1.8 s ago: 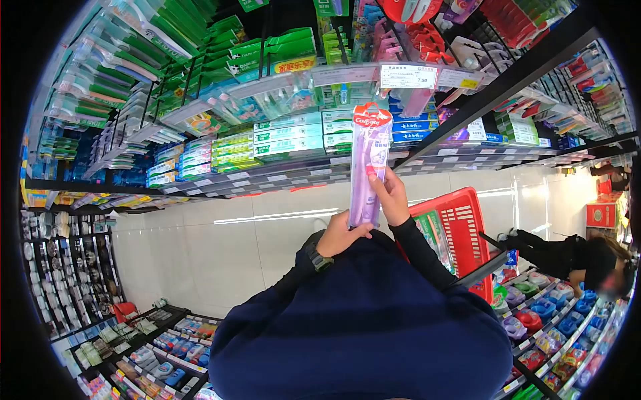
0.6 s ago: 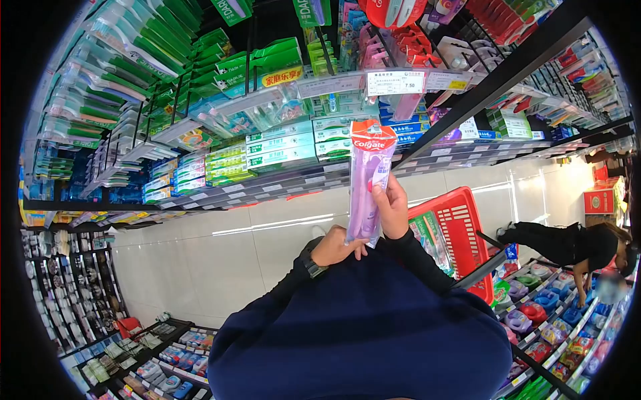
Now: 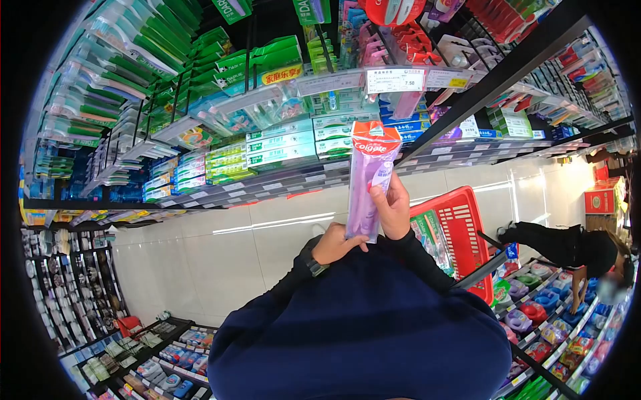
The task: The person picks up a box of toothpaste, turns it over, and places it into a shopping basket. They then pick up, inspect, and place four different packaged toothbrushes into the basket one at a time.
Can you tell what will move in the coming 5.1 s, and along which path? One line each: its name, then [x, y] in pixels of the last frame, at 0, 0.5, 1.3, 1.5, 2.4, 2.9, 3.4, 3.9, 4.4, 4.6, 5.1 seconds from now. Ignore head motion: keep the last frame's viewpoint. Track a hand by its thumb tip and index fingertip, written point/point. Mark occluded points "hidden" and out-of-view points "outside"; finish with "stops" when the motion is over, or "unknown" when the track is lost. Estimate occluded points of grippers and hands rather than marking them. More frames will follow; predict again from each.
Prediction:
purple Colgate toothbrush pack: [370, 181] [368, 182] [380, 194] [378, 193] [376, 194] [375, 195] [371, 189] [367, 186] [352, 176] [352, 168] [357, 176]
red shopping basket with black handle: [453, 243] [453, 241] [451, 243] [453, 243] [452, 243] [451, 244] [448, 243] [444, 242] [445, 244] [444, 243] [431, 242]
left hand: [365, 237]/[366, 237] [366, 240]/[363, 243] [368, 248]/[361, 256] [368, 250]/[360, 258] [365, 249]/[360, 252] [366, 248]/[360, 255] [364, 245]/[359, 252] [359, 229]/[359, 226] [358, 221]/[360, 206] [352, 210]/[347, 194] [334, 216]/[335, 198]
right hand: [374, 187]/[373, 165] [371, 187]/[368, 170] [395, 159]/[392, 144] [398, 151]/[390, 141] [391, 151]/[386, 146] [396, 147]/[385, 145] [383, 158]/[378, 150] [382, 166]/[381, 151] [364, 177]/[368, 154] [347, 195]/[367, 165] [354, 171]/[342, 151]

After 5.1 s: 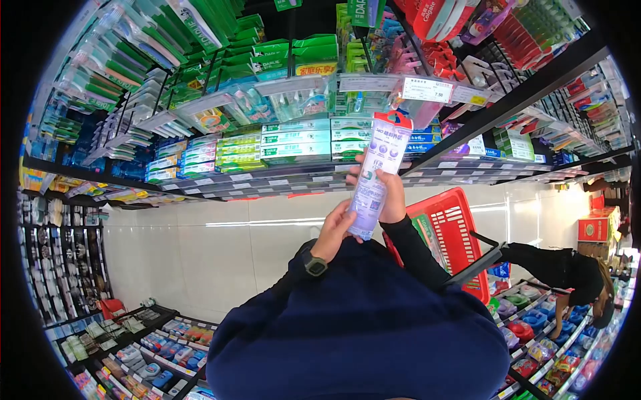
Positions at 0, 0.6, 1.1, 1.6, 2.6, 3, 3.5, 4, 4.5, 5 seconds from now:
purple Colgate toothbrush pack: [379, 175] [322, 192] [258, 202] [237, 210] [238, 213] [245, 220] [243, 218] [223, 211] [226, 207] [290, 193]
red shopping basket with black handle: [444, 242] [420, 247] [390, 251] [380, 260] [382, 263] [380, 262] [381, 263] [378, 263] [372, 271] [387, 274]
left hand: [351, 211]/[353, 195] [337, 228]/[338, 215] [315, 233]/[319, 216] [310, 234]/[315, 218] [308, 236]/[314, 220] [308, 241]/[314, 226] [309, 240]/[314, 224] [300, 229]/[295, 214] [302, 227]/[310, 219] [303, 220]/[302, 208]
right hand: [379, 169]/[367, 150] [363, 152]/[357, 147] [341, 160]/[327, 156] [325, 169]/[325, 166] [333, 175]/[321, 173] [330, 163]/[325, 161] [331, 165]/[326, 161] [299, 204]/[323, 186] [311, 186]/[298, 180] [280, 201]/[297, 177]

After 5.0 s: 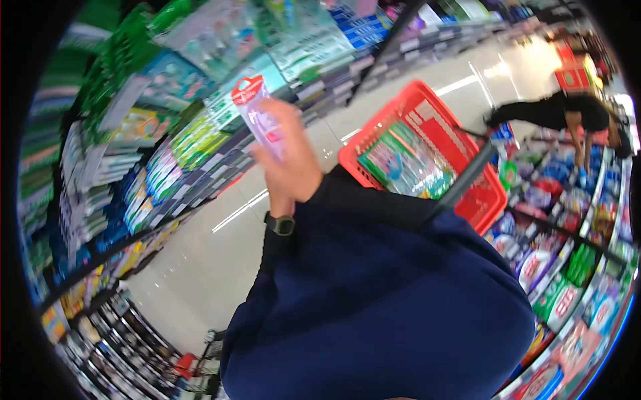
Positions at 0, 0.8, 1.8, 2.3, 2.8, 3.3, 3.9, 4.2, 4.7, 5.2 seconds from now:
purple Colgate toothbrush pack: [262, 120] [420, 130] [534, 46] stops
red shopping basket with black handle: [425, 163] [416, 157] [425, 149] [453, 148] [512, 129] [537, 112] [532, 86] [535, 65] [535, 51] [535, 50]
left hand: [295, 159]/[287, 148] [397, 128]/[404, 120] [403, 164]/[409, 157] [407, 153]/[418, 150] [471, 141]/[474, 141] [464, 73]/[461, 68] outside outside outside outside
right hand: [257, 147]/[261, 107] [229, 221]/[223, 221] [250, 239]/[254, 249] [291, 217]/[291, 227] [412, 183]/[414, 192] [475, 88]/[478, 94] [483, 36]/[487, 37] [487, 17]/[492, 18] [489, 16]/[494, 17] [488, 22]/[492, 23]

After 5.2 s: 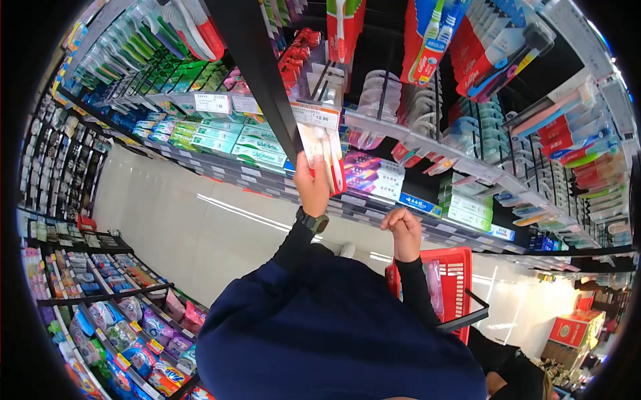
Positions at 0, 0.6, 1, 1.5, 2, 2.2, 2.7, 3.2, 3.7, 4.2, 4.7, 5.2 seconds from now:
white and red Colgate twin toothbrush pack: [322, 150] [363, 208] [366, 214] [376, 219] [359, 217] [345, 218] [332, 215] [346, 215] [349, 216] [349, 217] [344, 214] [346, 211]
red shopping basket with black handle: [435, 290] [434, 289] [437, 291] [436, 290] [417, 299] [403, 304] [394, 300] [413, 297] [419, 294] [418, 296] [414, 293] [411, 292]
left hand: [316, 157]/[316, 150] [356, 210]/[361, 202] [360, 215]/[366, 210] [365, 224]/[369, 217] [342, 228]/[350, 222] [329, 227]/[337, 223] [317, 225]/[324, 221] [329, 224]/[337, 221] [333, 226]/[340, 222] [332, 225]/[339, 220] [324, 222]/[333, 217] [322, 221]/[331, 214]
right hand: [393, 221]/[392, 224] [378, 221]/[378, 214] [379, 225]/[380, 219] [380, 223]/[381, 216] [364, 221]/[367, 215] [350, 222]/[353, 216] [336, 221]/[341, 213] [351, 220]/[354, 211] [359, 218]/[357, 215] [364, 216]/[362, 217] [359, 212]/[359, 213] [363, 207]/[361, 208]

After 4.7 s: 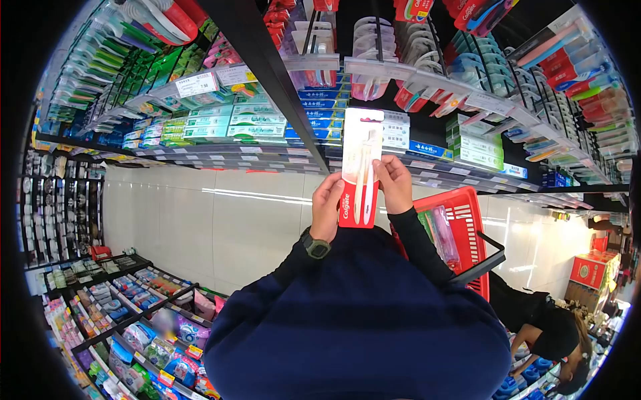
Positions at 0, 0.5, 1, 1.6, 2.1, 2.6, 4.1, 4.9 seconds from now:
red shopping basket with black handle: [447, 240] [443, 240] [440, 240] [441, 242] [442, 243] [443, 246] [434, 252] [440, 257]
left hand: [341, 181]/[348, 174] [338, 180]/[346, 171] [349, 181]/[346, 162] [353, 185]/[342, 160] unknown
right hand: [376, 164]/[375, 165] [378, 158]/[375, 160] [381, 157]/[377, 158] [377, 161]/[373, 160] [376, 162]/[373, 161] [374, 166]/[372, 163] [373, 171]/[371, 162] [368, 183]/[367, 173]

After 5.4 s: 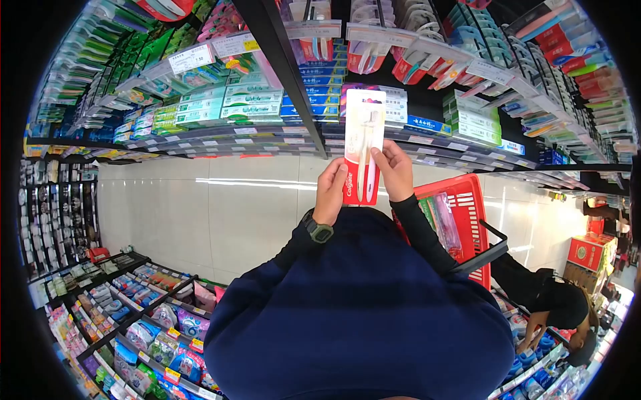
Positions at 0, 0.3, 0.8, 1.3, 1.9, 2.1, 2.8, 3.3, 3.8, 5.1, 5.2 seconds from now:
white and red Colgate twin toothbrush pack: [363, 148] [361, 147] [360, 148] [360, 149] [350, 144] [345, 144] [339, 139] [390, 173] [418, 206] [428, 198] [428, 197]
red shopping basket with black handle: [450, 229] [450, 228] [448, 228] [447, 230] [452, 227] [451, 227] [437, 233] [434, 234] [428, 232] stops
left hand: [344, 165]/[353, 160] [342, 167]/[352, 162] [341, 166]/[351, 162] [341, 165]/[352, 161] [339, 162]/[348, 158] [331, 157]/[339, 154] [332, 151]/[338, 149] [382, 180]/[389, 172] [404, 209]/[411, 195] [423, 212]/[440, 184] [423, 207]/[440, 183]
right hand: [374, 151]/[371, 143] [372, 151]/[369, 144] [377, 148]/[369, 145] [380, 148]/[370, 144] [360, 154]/[361, 146] [354, 154]/[355, 147] [348, 148]/[357, 138] [312, 164]/[314, 156] [279, 182]/[279, 179] [285, 173]/[286, 169] [285, 173]/[286, 169]

